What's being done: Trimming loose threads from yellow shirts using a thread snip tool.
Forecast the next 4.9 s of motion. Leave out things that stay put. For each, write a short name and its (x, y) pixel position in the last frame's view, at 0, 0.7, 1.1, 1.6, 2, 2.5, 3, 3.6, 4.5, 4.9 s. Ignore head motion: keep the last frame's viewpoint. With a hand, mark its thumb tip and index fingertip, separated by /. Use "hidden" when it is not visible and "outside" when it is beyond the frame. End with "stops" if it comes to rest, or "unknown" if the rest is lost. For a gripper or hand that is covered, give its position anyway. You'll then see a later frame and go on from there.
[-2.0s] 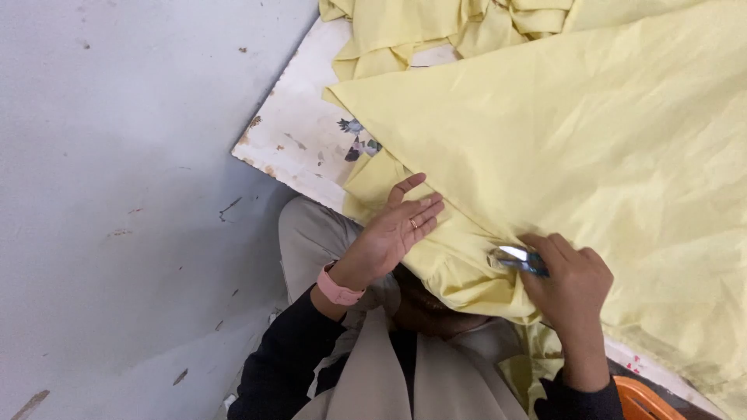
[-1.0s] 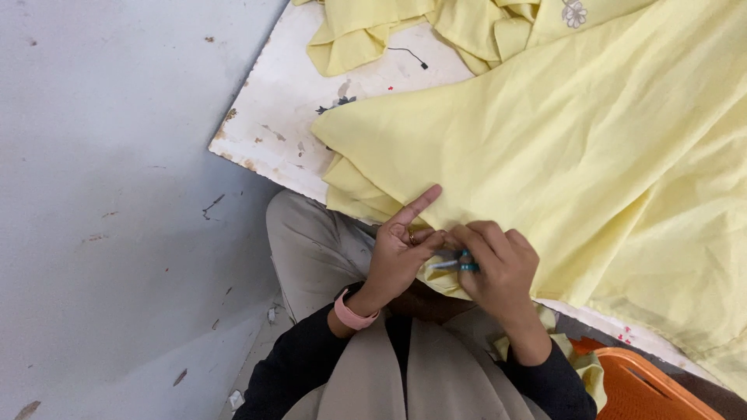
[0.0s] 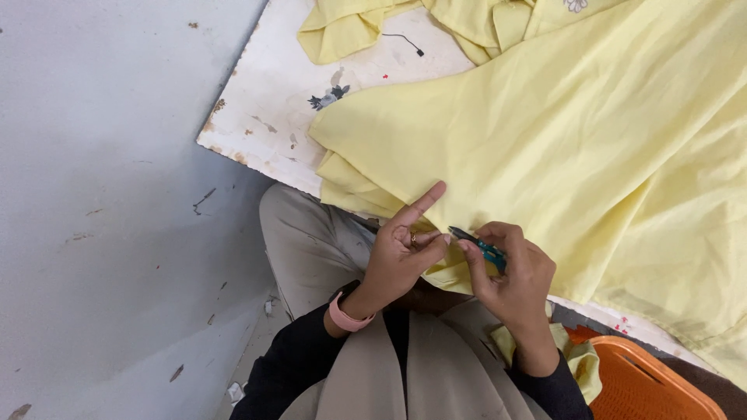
teal thread snips: (481, 246) (482, 246) (511, 252) (487, 247) (490, 249) (494, 245) (509, 263) (487, 271) (463, 262) (527, 331)
yellow embroidered shirt: (558, 161) (558, 161) (558, 161) (566, 168) (566, 170) (565, 169) (565, 166) (572, 174) (580, 179) (581, 180)
left hand: (445, 239)/(439, 187) (448, 238)/(434, 177) (461, 232)/(422, 169) (461, 237)/(426, 166) (462, 239)/(433, 180) (462, 245)/(435, 204) (409, 186)/(409, 169) (435, 202)/(429, 187) (269, 151)/(280, 140) (471, 277)/(471, 285)
right hand: (462, 240)/(480, 230) (461, 240)/(483, 235) (497, 245)/(509, 236) (471, 242)/(486, 234) (476, 238)/(483, 237) (458, 231)/(466, 221) (483, 254)/(514, 234) (497, 259)/(493, 251) (474, 251)/(469, 245) (521, 307)/(542, 305)

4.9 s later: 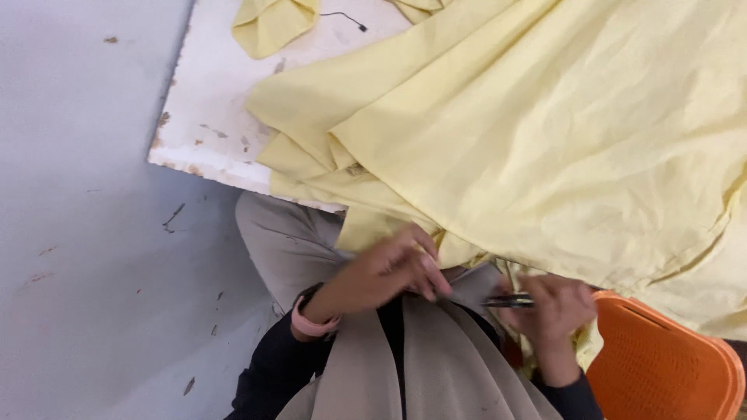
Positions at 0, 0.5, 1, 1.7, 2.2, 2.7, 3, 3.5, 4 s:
teal thread snips: (509, 301) (506, 279) (531, 261) (515, 255) (509, 251) (499, 239) (567, 257) (513, 254) (464, 238)
yellow embroidered shirt: (531, 140) (548, 147) (551, 133) (552, 136) (544, 136) (535, 131) (538, 113) (497, 98) (492, 101)
left hand: (431, 259)/(434, 266) (457, 225)/(453, 170) (498, 237)/(496, 199) (488, 244)/(489, 209) (477, 236)/(478, 200) (468, 228)/(464, 183) (384, 116)/(389, 79) (363, 166)/(371, 156) (403, 187)/(388, 166)
right hand: (500, 278)/(522, 272) (503, 260)/(510, 253) (501, 257)/(534, 243) (495, 249)/(513, 241) (482, 242)/(496, 238) (476, 229)/(483, 228) (541, 246)/(565, 236) (481, 253)/(504, 235) (437, 242)/(454, 223)

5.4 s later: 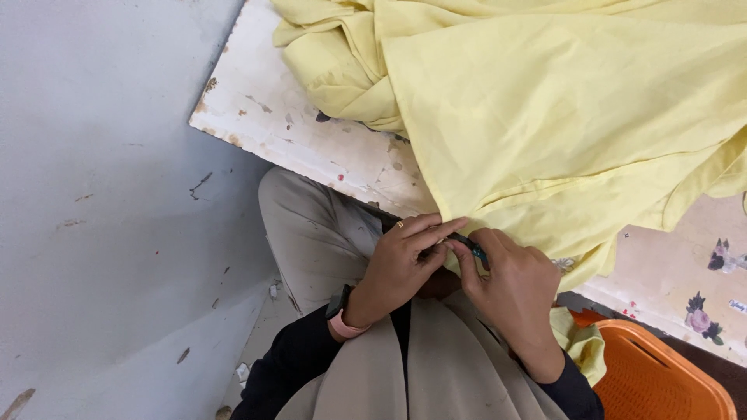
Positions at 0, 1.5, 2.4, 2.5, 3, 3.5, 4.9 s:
teal thread snips: (469, 246) (500, 245) (523, 208) (520, 206) (490, 228) (474, 217) (565, 255)
yellow embroidered shirt: (537, 117) (546, 116) (544, 112) (546, 114) (550, 121) (547, 117) (559, 122)
left hand: (445, 239)/(462, 213) (452, 254)/(447, 190) (457, 223)/(461, 207) (460, 214)/(462, 208) (452, 195)/(444, 197) (455, 194)/(449, 194) (516, 231)/(505, 180)
right hand: (456, 246)/(472, 244) (479, 245)/(497, 230) (522, 216)/(527, 204) (519, 213)/(524, 203) (471, 225)/(485, 217) (460, 210)/(485, 206) (549, 256)/(579, 242)

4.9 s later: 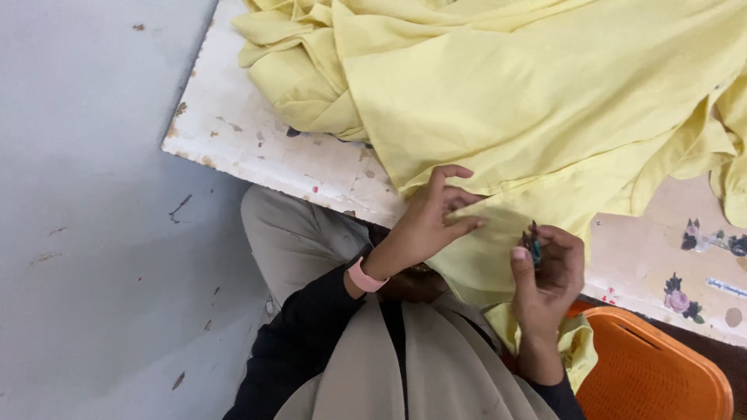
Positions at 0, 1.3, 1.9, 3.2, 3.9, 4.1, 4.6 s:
teal thread snips: (532, 245) (515, 220) (525, 217) (518, 210) (499, 125) (586, 34) outside
yellow embroidered shirt: (514, 117) (511, 116) (514, 115) (514, 121) (485, 151) (494, 140) (508, 115)
left hand: (483, 225)/(469, 177) (477, 240)/(462, 173) (478, 211)/(461, 167) (444, 233)/(442, 172) (443, 224)/(420, 200) (437, 234)/(417, 206) (403, 220)/(422, 199)
right hand: (517, 247)/(544, 231) (501, 215)/(517, 207) (505, 215)/(522, 202) (511, 210)/(507, 193) (467, 113)/(469, 113) outside/(554, 4) outside

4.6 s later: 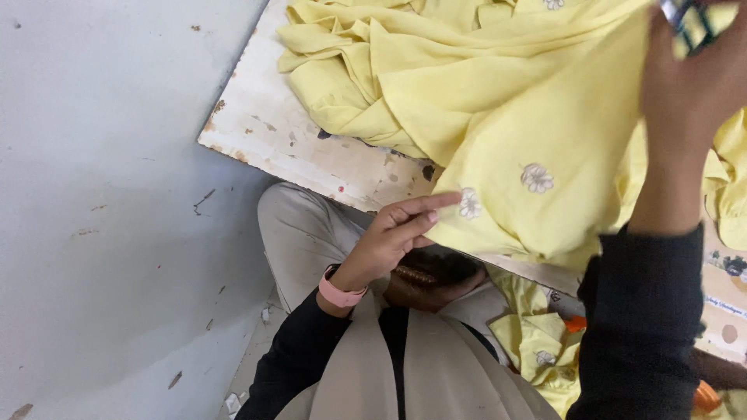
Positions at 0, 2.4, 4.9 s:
yellow embroidered shirt: (537, 128) outside outside
left hand: (437, 218)/(454, 200) (384, 182)/(364, 150) (665, 255)/(706, 259)
right hand: (637, 30)/(689, 22) (742, 419)/(740, 409) unknown

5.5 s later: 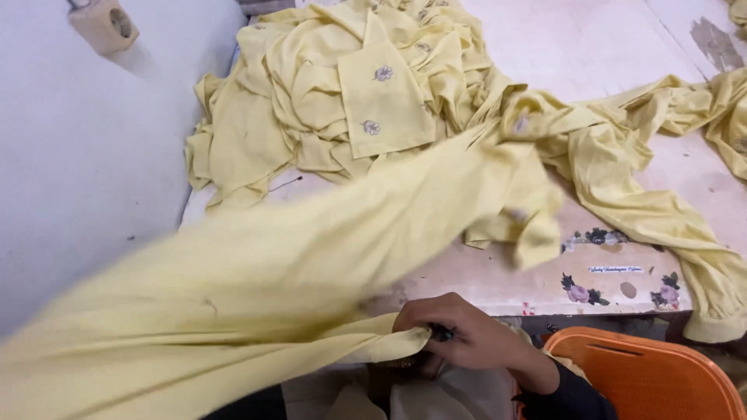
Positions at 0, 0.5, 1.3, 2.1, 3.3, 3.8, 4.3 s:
teal thread snips: (439, 333) (668, 216) (473, 169) (473, 165) hidden hidden hidden
yellow embroidered shirt: (350, 245) (497, 207) (477, 227) (467, 220) (466, 210) (464, 168) (385, 106)
left hand: (434, 113)/(440, 65) (421, 149)/(426, 102) (377, 214)/(381, 188) (373, 214)/(377, 191) (324, 229)/(338, 197) (283, 149)/(287, 133) (192, 161)/(221, 152)
right hand: (427, 328)/(398, 333) (651, 227)/(671, 205) (463, 172)/(466, 153) (463, 167)/(464, 152) (569, 158)/(576, 171) unknown

